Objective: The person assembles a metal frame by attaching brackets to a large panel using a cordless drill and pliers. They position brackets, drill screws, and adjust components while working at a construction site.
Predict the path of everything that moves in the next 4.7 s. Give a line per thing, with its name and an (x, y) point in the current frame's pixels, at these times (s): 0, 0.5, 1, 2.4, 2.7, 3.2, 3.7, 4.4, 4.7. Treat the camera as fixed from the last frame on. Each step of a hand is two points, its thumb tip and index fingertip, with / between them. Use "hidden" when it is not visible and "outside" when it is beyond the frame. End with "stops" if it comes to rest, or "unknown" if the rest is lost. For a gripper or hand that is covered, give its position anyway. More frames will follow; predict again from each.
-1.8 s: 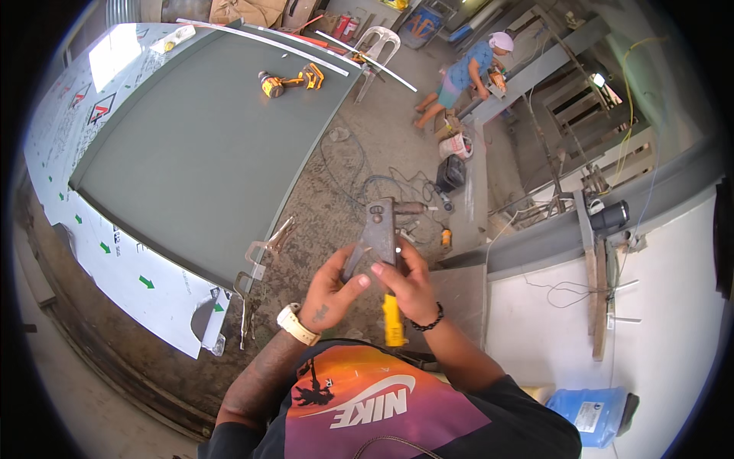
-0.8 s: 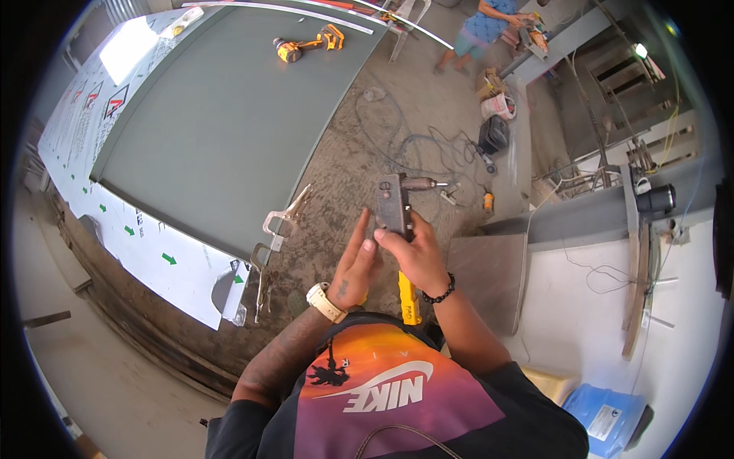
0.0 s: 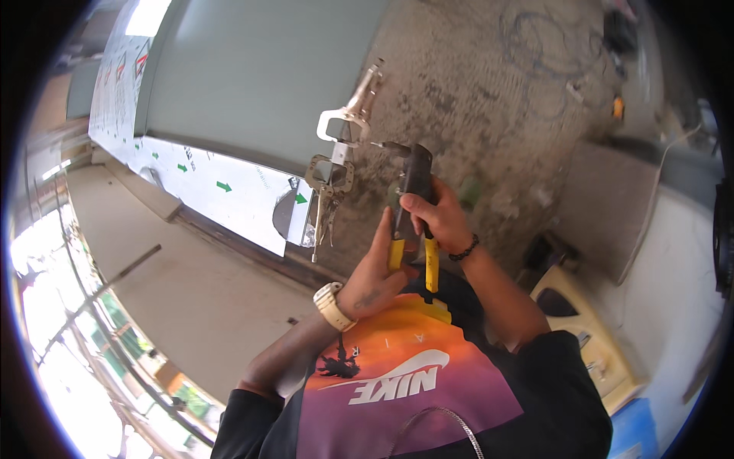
hand riveter with yellow handles: (414, 207) (367, 210) (347, 207) (361, 212) (360, 214) (364, 213) (367, 212) (363, 215) (365, 202)
left hand: (402, 275)/(388, 211) (340, 265)/(345, 209) (327, 263)/(329, 207) (351, 243)/(345, 203) (351, 237)/(344, 200) (355, 243)/(344, 200) (345, 245)/(335, 200) (361, 237)/(342, 198) (365, 239)/(337, 197)
right hand: (402, 198)/(408, 192) (364, 198)/(361, 189) (346, 191)/(342, 184) (365, 173)/(355, 186) (361, 174)/(355, 191) (372, 201)/(369, 203) (389, 198)/(365, 199) (368, 193)/(356, 205) (364, 191)/(359, 206)

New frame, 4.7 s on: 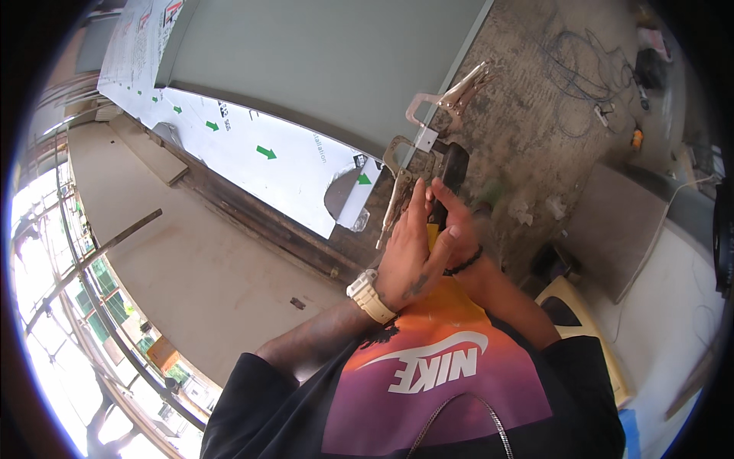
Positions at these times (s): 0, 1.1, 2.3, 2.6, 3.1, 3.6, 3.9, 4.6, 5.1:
hand riveter with yellow handles: (445, 195) (442, 202) (479, 208) (608, 182) (667, 135) (631, 93) (581, 102) (662, 111) (593, 101)
left hand: (449, 234)/(417, 184) (425, 230)/(416, 184) (462, 253)/(452, 192) (533, 232)/(582, 187) (621, 200)/(686, 142) (574, 174)/(605, 84) (516, 208)/(487, 128) unknown
right hand: (439, 182)/(431, 197) (457, 200)/(430, 189) (472, 199)/(464, 207) (564, 203)/(566, 186) (631, 149)/(629, 132) (621, 149)/(611, 114) (603, 185)/(581, 124) (626, 136)/(623, 109) (607, 169)/(570, 104)

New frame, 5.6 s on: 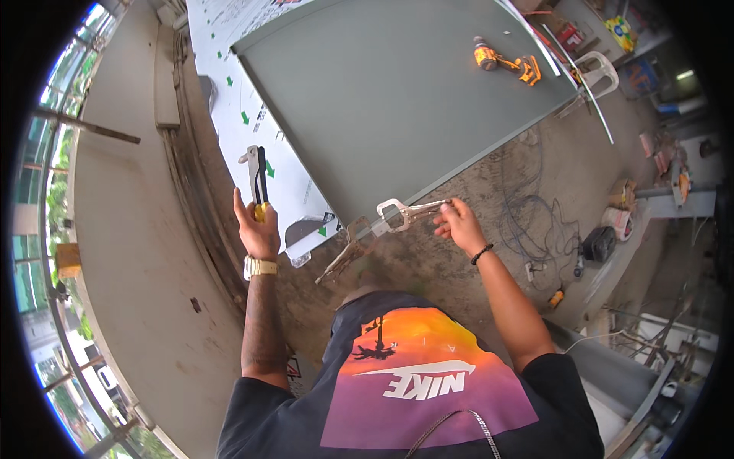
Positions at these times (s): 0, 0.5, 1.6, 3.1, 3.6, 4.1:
hand riveter with yellow handles: (258, 186) (267, 203) stops
dull steel locking C-clamp: (347, 248) (347, 248) (345, 250) (282, 220) (242, 141) (245, 137)
shiny copper-tinted locking C-clamp: (409, 212) (416, 214) (406, 213) (388, 210) (389, 217) (308, 195)
left hand: (271, 208)/(238, 190) (313, 244)/(310, 230) (338, 276)/(348, 253) (292, 268)/(290, 234) (244, 165)/(230, 154) (279, 190)/(300, 183)
right hand: (446, 205)/(443, 208) (451, 212)/(443, 211) (453, 223)/(442, 216) (426, 210)/(416, 206) (448, 215)/(433, 213) (361, 213)/(342, 201)

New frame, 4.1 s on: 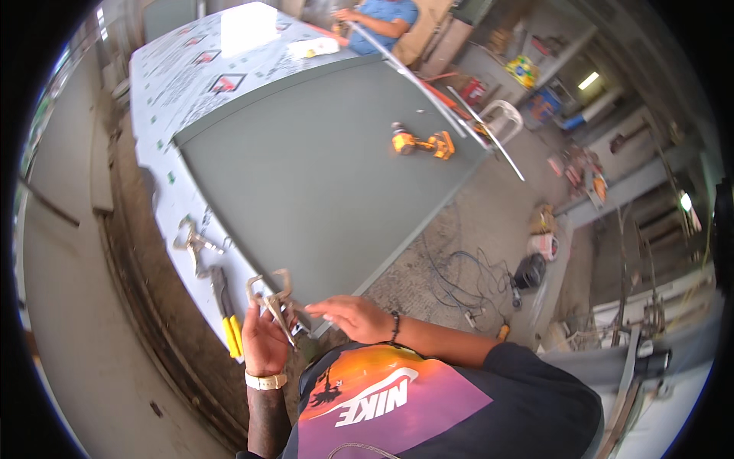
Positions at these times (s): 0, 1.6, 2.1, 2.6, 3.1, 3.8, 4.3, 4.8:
shiny copper-tinted locking C-clamp: (275, 304) hidden (496, 275) (490, 240) (498, 243) (504, 254) (497, 242) (496, 247)
small metal angle bracket: (420, 111) (420, 111) (431, 113) (457, 187) (445, 207) stops
left hand: (250, 302)/(266, 293) (415, 122)/(418, 114) (427, 118)/(428, 112) (455, 194)/(450, 186) (445, 211)/(436, 210) (439, 219)/(438, 211) stops
right hand: (329, 316)/(311, 308) (482, 345)/(481, 347) (491, 284)/(490, 287) (488, 246)/(486, 245) (497, 252)/(495, 252) (504, 262)/(502, 263) (499, 248)/(495, 243) (496, 254)/(493, 251)

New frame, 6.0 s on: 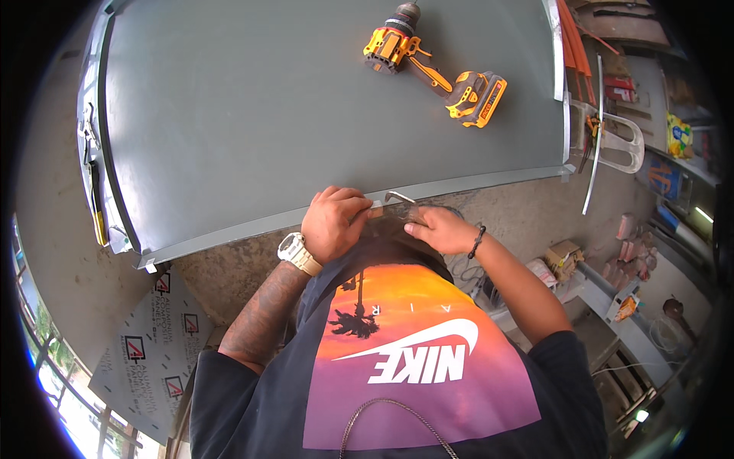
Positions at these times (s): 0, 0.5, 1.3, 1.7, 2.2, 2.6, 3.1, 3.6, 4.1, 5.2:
dull steel locking C-clamp: (88, 135) (88, 135) (88, 135) (88, 135) (88, 135) (88, 135) (88, 135) (124, 101) (88, 83) (340, 218)
left hand: (367, 214)/(367, 204) (367, 214)/(368, 205) (367, 215)/(369, 206) (368, 214)/(370, 205) (372, 214)/(370, 207) (365, 213)/(366, 192) (105, 173)/(98, 170) (108, 116)/(91, 122) (82, 94)/(96, 71) (336, 232)/(332, 222)
right hand: (407, 228)/(414, 227) (406, 224)/(420, 228) (405, 227)/(421, 236) (418, 228)/(431, 221) (437, 226)/(444, 219) (450, 211)/(461, 184) (405, 283)/(404, 287) (338, 310)/(345, 302) (341, 330)/(340, 326) (388, 286)/(388, 284)

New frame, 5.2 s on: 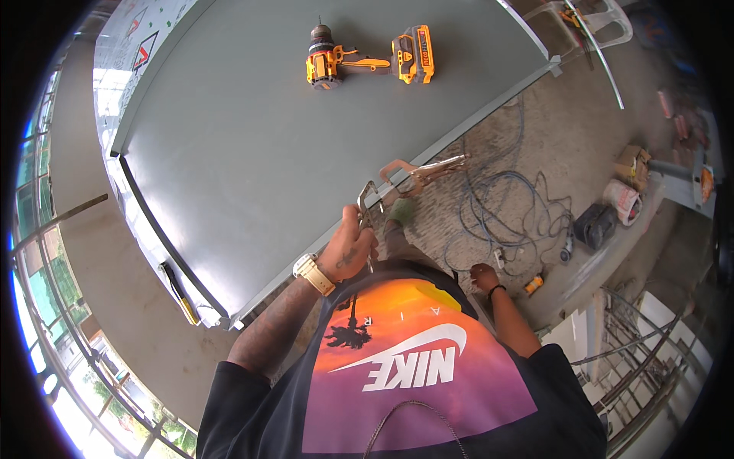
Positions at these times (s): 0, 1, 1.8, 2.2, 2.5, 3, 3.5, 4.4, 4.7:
left hand: (370, 229)/(364, 223) (364, 259)/(380, 244) (365, 246)/(381, 239) (372, 237)/(375, 246) (374, 237)/(371, 249) (370, 239)/(364, 250) (342, 241)/(342, 247) (192, 270)/(183, 264) (174, 270)/(169, 264)
right hand: (470, 269)/(470, 268) (380, 229)/(374, 233) (384, 226)/(375, 227) (382, 225)/(373, 226) (379, 225)/(371, 227) (371, 223)/(365, 230) (387, 229)/(378, 232) (451, 235)/(451, 234) (491, 160)/(495, 149)

